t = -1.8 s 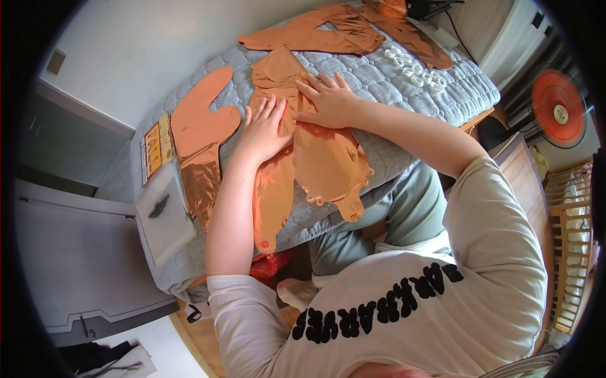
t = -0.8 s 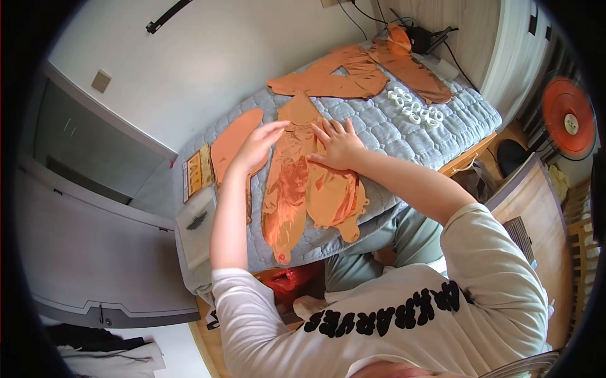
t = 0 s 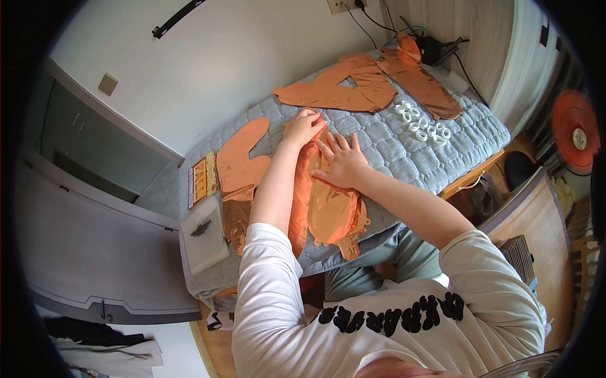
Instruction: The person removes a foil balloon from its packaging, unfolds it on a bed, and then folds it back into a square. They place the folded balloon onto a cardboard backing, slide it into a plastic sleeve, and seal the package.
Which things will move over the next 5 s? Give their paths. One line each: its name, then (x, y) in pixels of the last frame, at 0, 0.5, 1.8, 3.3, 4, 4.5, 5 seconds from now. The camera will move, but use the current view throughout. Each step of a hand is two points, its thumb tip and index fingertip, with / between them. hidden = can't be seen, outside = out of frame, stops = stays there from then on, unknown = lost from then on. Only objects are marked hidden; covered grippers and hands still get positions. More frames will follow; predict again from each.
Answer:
left hand: (325, 122)/(319, 115) (330, 127)/(317, 113) (327, 124)/(322, 118) (311, 234)/(326, 220) (335, 221)/(343, 215) (335, 219)/(330, 198) (334, 219)/(324, 184)

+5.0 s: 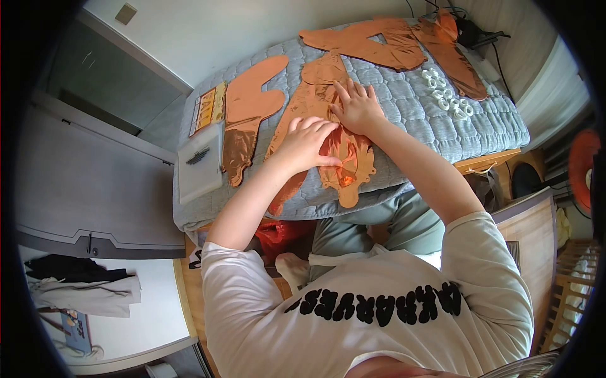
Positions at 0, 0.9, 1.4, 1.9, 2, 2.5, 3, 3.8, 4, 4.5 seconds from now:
rose gold foil letter balloon: (320, 115) (320, 116) (318, 131) (318, 130) (318, 130) (322, 126) (334, 119) stops
left hand: (338, 163)/(335, 125) (338, 175)/(336, 132) (340, 215)/(327, 180) (262, 189)/(257, 200) (266, 188)/(255, 196) (269, 167)/(266, 171) (350, 125)/(350, 130) (317, 126)/(318, 97) (308, 128)/(320, 101) (318, 125)/(325, 97)

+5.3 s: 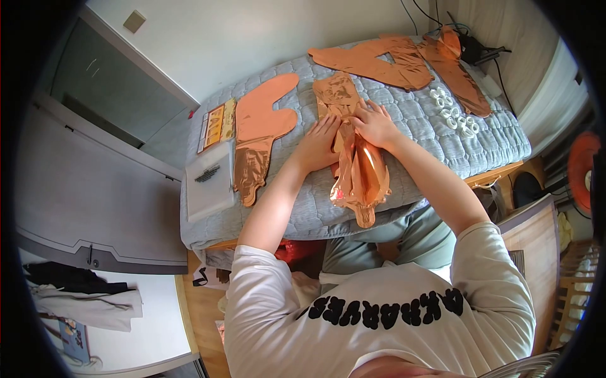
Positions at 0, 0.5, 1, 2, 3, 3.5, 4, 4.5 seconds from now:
rose gold foil letter balloon: (349, 142) (350, 143) (352, 143) (355, 149) (352, 139) (350, 138) (351, 137) (361, 137)
left hand: (345, 152)/(338, 116) (342, 150)/(340, 124) (352, 160)/(345, 120) (355, 163)/(347, 122) (336, 132)/(335, 109) (323, 132)/(317, 109) (322, 129)/(316, 100) (348, 148)/(352, 125)
right hand: (351, 125)/(354, 116) (354, 135)/(351, 114) (358, 126)/(350, 114) (378, 182)/(373, 176) (355, 186)/(336, 179) (356, 187)/(335, 180) (357, 187)/(335, 181) (358, 189)/(336, 185)

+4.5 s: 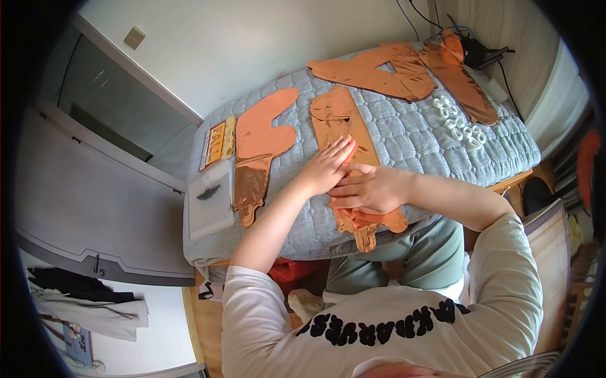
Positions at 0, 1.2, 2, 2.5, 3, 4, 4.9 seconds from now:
rose gold foil letter balloon: (360, 154) (360, 171) (356, 160) (355, 168) (352, 169) (352, 171) (356, 177)
left hand: (347, 166)/(352, 141) (361, 188)/(355, 141) (354, 174)/(355, 144) (357, 182)/(355, 142) unknown
right hand: (357, 210)/(334, 207) (403, 193)/(384, 186) (364, 197)/(356, 182) (368, 201)/(367, 196) (371, 200)/(369, 187) (378, 219)/(359, 165) (391, 203)/(378, 192)

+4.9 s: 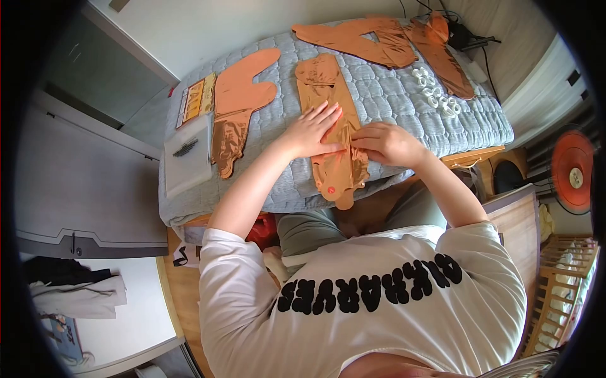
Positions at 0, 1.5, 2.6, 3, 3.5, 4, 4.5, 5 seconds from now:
rose gold foil letter balloon: (335, 129) (338, 137) (333, 110) stops
left hand: (341, 151)/(339, 108) (318, 178)/(340, 158) (326, 144)/(321, 144) (321, 150)/(308, 127) (323, 153)/(316, 129) (354, 176)/(345, 146) (354, 176)/(350, 148) (353, 175)/(355, 150)
right hand: (369, 154)/(356, 144) (374, 170)/(363, 157) (353, 137)/(357, 139) (349, 134)/(357, 136) (348, 133)/(356, 136) (348, 132)/(356, 130) (368, 146)/(374, 134) (375, 146)/(379, 141)

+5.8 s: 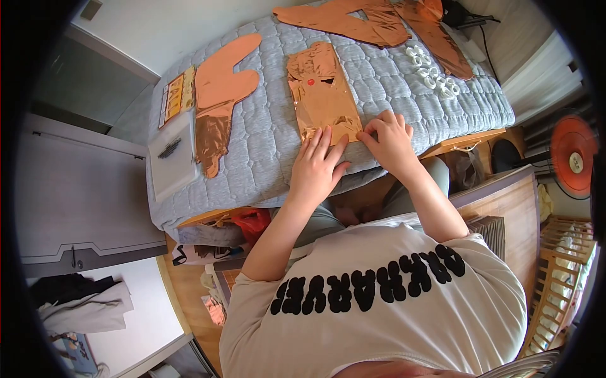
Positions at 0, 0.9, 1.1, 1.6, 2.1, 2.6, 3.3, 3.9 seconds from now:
rose gold foil letter balloon: (323, 94) (321, 96) (320, 96) (320, 94) (319, 95) (318, 97) (332, 118) (336, 125)
left hand: (346, 165)/(347, 139) (340, 162)/(335, 138) (313, 152)/(310, 135) (296, 171)/(301, 151) (307, 174)/(307, 151) (312, 170)/(304, 153) (328, 182)/(316, 137) (321, 170)/(322, 133)
right hand: (362, 137)/(369, 135) (320, 157)/(306, 123) (320, 159)/(307, 118) (320, 165)/(307, 123) (321, 165)/(307, 126) (347, 138)/(341, 114) (374, 167)/(361, 145) (371, 149)/(357, 123)

